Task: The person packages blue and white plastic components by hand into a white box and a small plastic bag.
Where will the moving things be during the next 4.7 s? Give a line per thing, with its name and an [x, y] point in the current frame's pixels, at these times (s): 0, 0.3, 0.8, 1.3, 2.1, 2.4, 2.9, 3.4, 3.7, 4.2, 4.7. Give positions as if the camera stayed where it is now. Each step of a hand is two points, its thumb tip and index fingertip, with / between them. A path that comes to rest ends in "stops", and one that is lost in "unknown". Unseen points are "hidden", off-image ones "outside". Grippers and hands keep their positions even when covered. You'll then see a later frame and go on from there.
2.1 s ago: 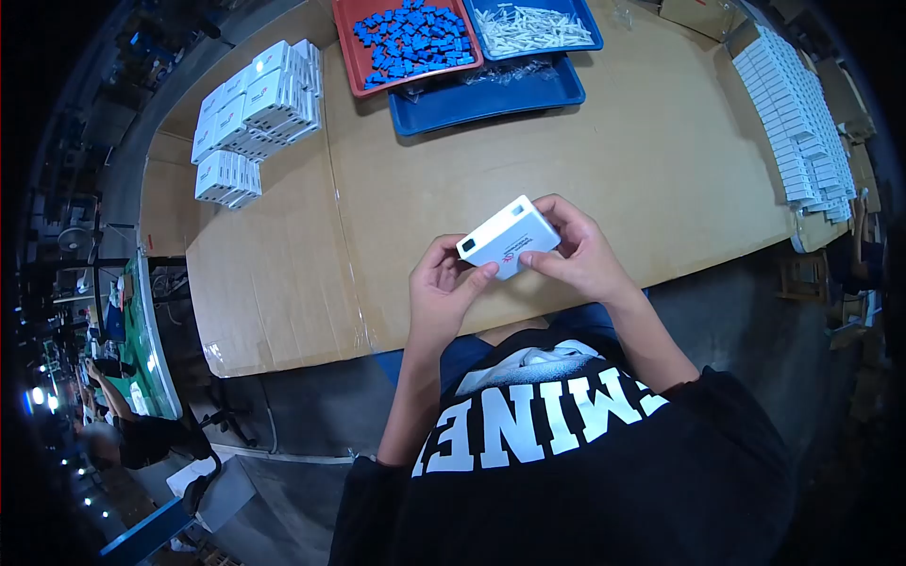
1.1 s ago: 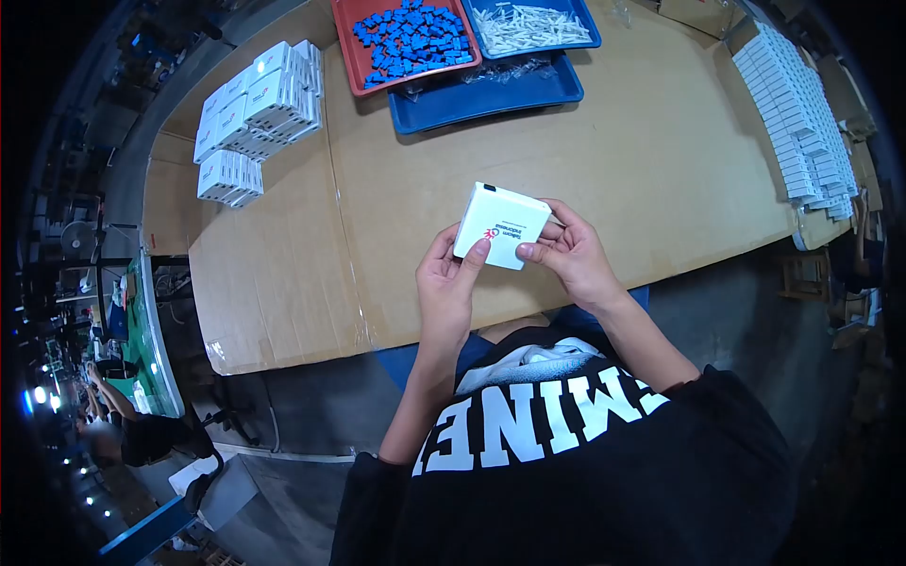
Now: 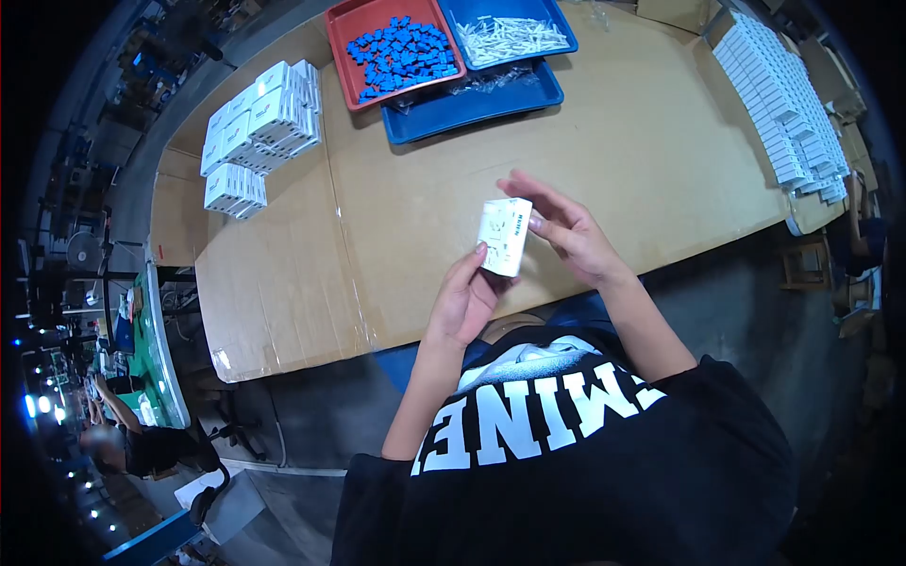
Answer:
white plastic box with logo: [504, 236] [508, 234] [644, 183] [789, 141] [792, 125] [792, 124] hidden hidden hidden hidden hidden
left hand: [470, 245]/[500, 237] [510, 268]/[485, 238] [518, 287]/[508, 268] [569, 263]/[568, 245] [566, 260]/[567, 247] [565, 259]/[566, 246] [559, 260]/[560, 245] [554, 263]/[552, 248] [462, 249]/[451, 233] [286, 218]/[277, 215] [295, 202]/[277, 200]
right hand: [531, 218]/[514, 183] [507, 269]/[525, 206] [631, 215]/[656, 164] [777, 135]/[800, 143] [777, 114]/[792, 124] [777, 110]/[793, 122] [775, 131]/[781, 130] [676, 222]/[676, 246] [611, 224]/[620, 251] [527, 139]/[548, 165] [280, 32]/[283, 33]

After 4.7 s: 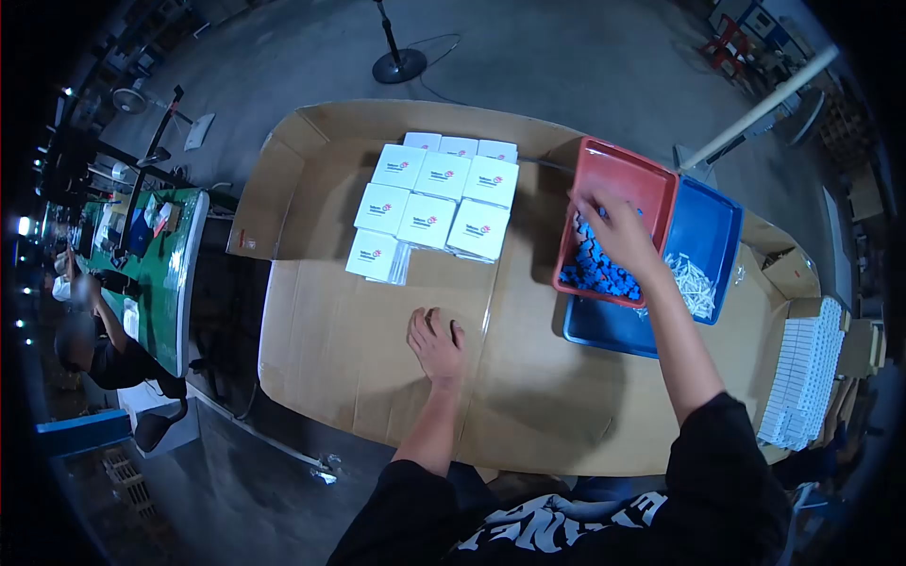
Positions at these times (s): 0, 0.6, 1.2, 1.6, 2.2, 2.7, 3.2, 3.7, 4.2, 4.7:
white plastic box base: [422, 143] [410, 146] [408, 134] [439, 114] [619, 443] [606, 516] [597, 532] [598, 505] [589, 482] [586, 472]
left hand: [454, 326]/[435, 312] [454, 327]/[433, 308] [455, 327]/[433, 307] [455, 325]/[436, 309] [462, 338]/[445, 327] [598, 486]/[600, 469] [587, 503]/[603, 491] [587, 484]/[598, 467] [578, 461]/[589, 450] [575, 451]/[584, 440]
right hand: [581, 205]/[577, 197] [417, 148]/[395, 147] [413, 123]/[409, 124] [468, 103]/[456, 95] [607, 412]/[621, 389] [595, 516]/[607, 485] [579, 525]/[600, 505] [584, 512]/[602, 478] [582, 493]/[591, 456] [583, 484]/[588, 452]

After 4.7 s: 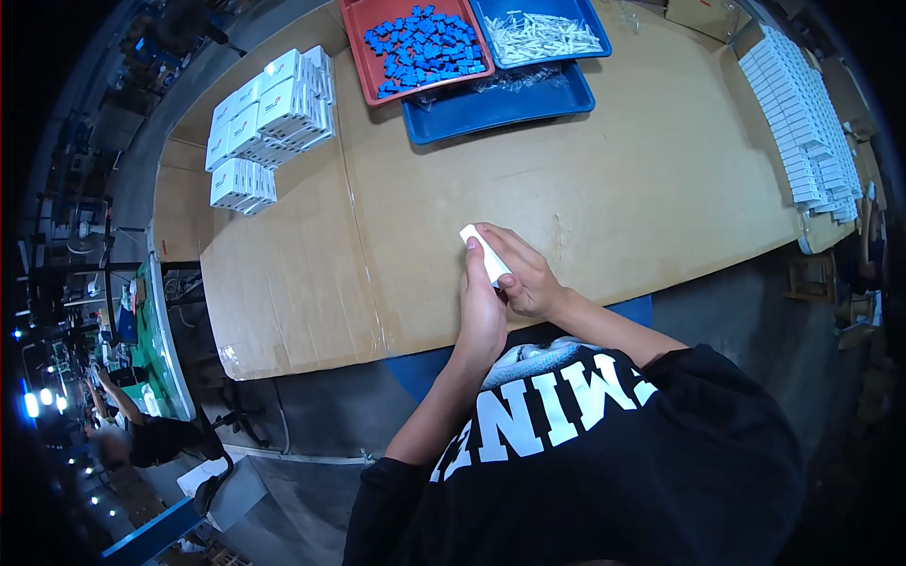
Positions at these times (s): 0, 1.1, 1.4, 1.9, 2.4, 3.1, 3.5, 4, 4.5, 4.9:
white plastic box base: [484, 256] [454, 241] [456, 254] [457, 254] [459, 259] [461, 286] [450, 293] [442, 256] [497, 279] [501, 276]
left hand: [468, 243]/[495, 236] [449, 249]/[439, 215] [452, 263]/[436, 223] [471, 285]/[417, 225] [480, 299]/[433, 212] [465, 317]/[443, 236] [451, 323]/[434, 245] [470, 306]/[416, 221] [460, 249]/[505, 230] [469, 246]/[514, 232]
right hand: [500, 283]/[484, 232] [478, 273]/[465, 230] [481, 280]/[467, 237] [472, 253]/[455, 236] [471, 278]/[462, 230] [477, 303]/[466, 245] [470, 306]/[456, 253] [490, 269]/[464, 231] [498, 318]/[485, 244] [505, 324]/[497, 249]

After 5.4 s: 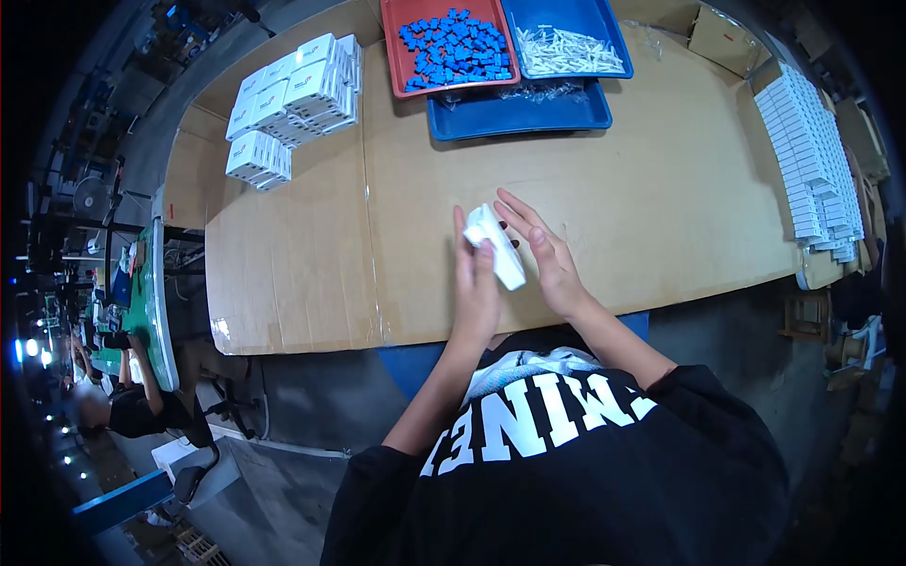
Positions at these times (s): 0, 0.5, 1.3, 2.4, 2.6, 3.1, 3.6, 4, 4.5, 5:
white plastic box base: [493, 248] [478, 246] [479, 251] [468, 250] [472, 249] [473, 257] [464, 240] [497, 267] [508, 269] [481, 243]
left hand: [494, 240]/[463, 209] [471, 236]/[486, 231] [469, 239]/[490, 240] [497, 262]/[449, 204] [495, 276]/[445, 208] [470, 278]/[459, 221] [477, 274]/[450, 211] [461, 241]/[505, 229] [474, 238]/[518, 232] [478, 239]/[488, 222]
right hand: [537, 228]/[501, 206] [504, 277]/[499, 238] [504, 277]/[497, 246] [490, 247]/[477, 231] [480, 257]/[474, 231] [485, 265]/[476, 234] [485, 250]/[473, 228] [500, 306]/[492, 236] [506, 309]/[507, 231] [520, 259]/[503, 224]

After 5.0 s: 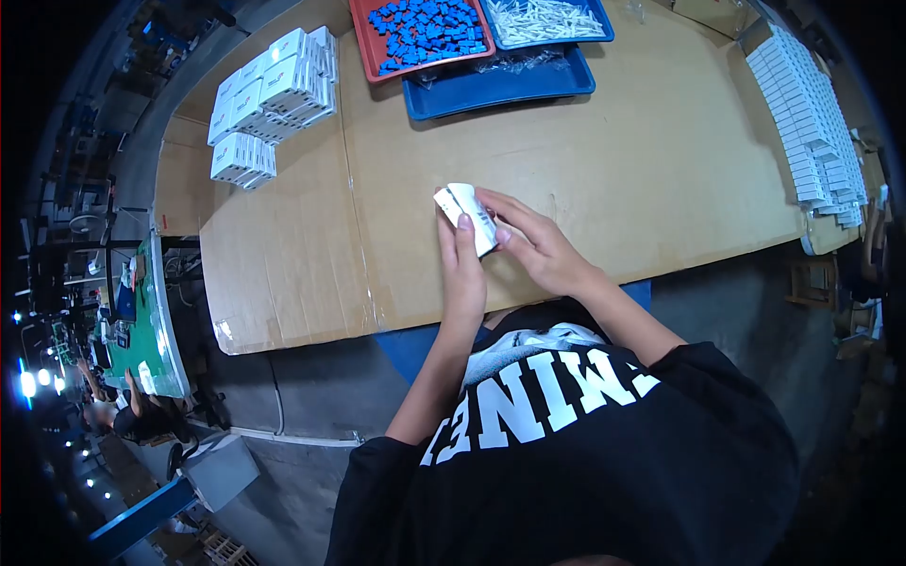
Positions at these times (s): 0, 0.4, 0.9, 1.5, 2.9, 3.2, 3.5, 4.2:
white plastic box base: [460, 219] [465, 222] [467, 226] [468, 227] [462, 228] [474, 219] [462, 229] [455, 237]
left hand: [456, 216]/[467, 198] [460, 219]/[472, 206] [459, 220]/[485, 216] [467, 222]/[468, 204] [443, 250]/[445, 191] [487, 246]/[437, 183] [477, 248]/[445, 191] [456, 261]/[440, 200]
right hand: [499, 233]/[481, 198] [493, 252]/[486, 213] [494, 254]/[491, 221] [507, 205]/[491, 203] [482, 257]/[476, 215] [486, 219]/[469, 208] [472, 241]/[465, 205] [474, 243]/[463, 214]

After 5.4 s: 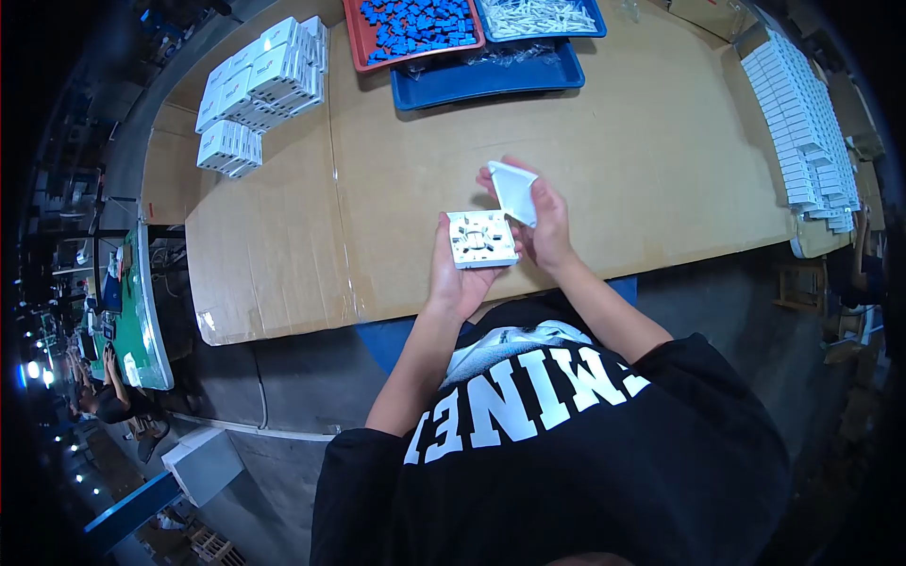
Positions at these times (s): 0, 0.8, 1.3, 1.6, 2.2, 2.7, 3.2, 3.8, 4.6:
white plastic box base: [481, 239] [438, 244] [442, 194] [443, 202] stops
white plastic box lid: [514, 191] [531, 238] [519, 192] stops
small clear plastic bag: hidden hidden hidden hidden [420, 73] [482, 106] [467, 207] [456, 217] [480, 212]
left hand: [445, 214]/[498, 213] [445, 286]/[447, 255] [469, 238]/[449, 200] [467, 246]/[450, 209] [463, 241]/[440, 210] [423, 215]/[416, 201] [437, 214]/[452, 212] [434, 222]/[453, 221] [464, 228]/[466, 225]
right hand: [536, 182]/[507, 156] [535, 280]/[534, 253] [515, 210]/[517, 193] [443, 122]/[443, 108] [413, 74]/[438, 76] [503, 99]/[499, 92] [505, 185]/[501, 179] [468, 201]/[446, 210] [494, 191]/[478, 196]

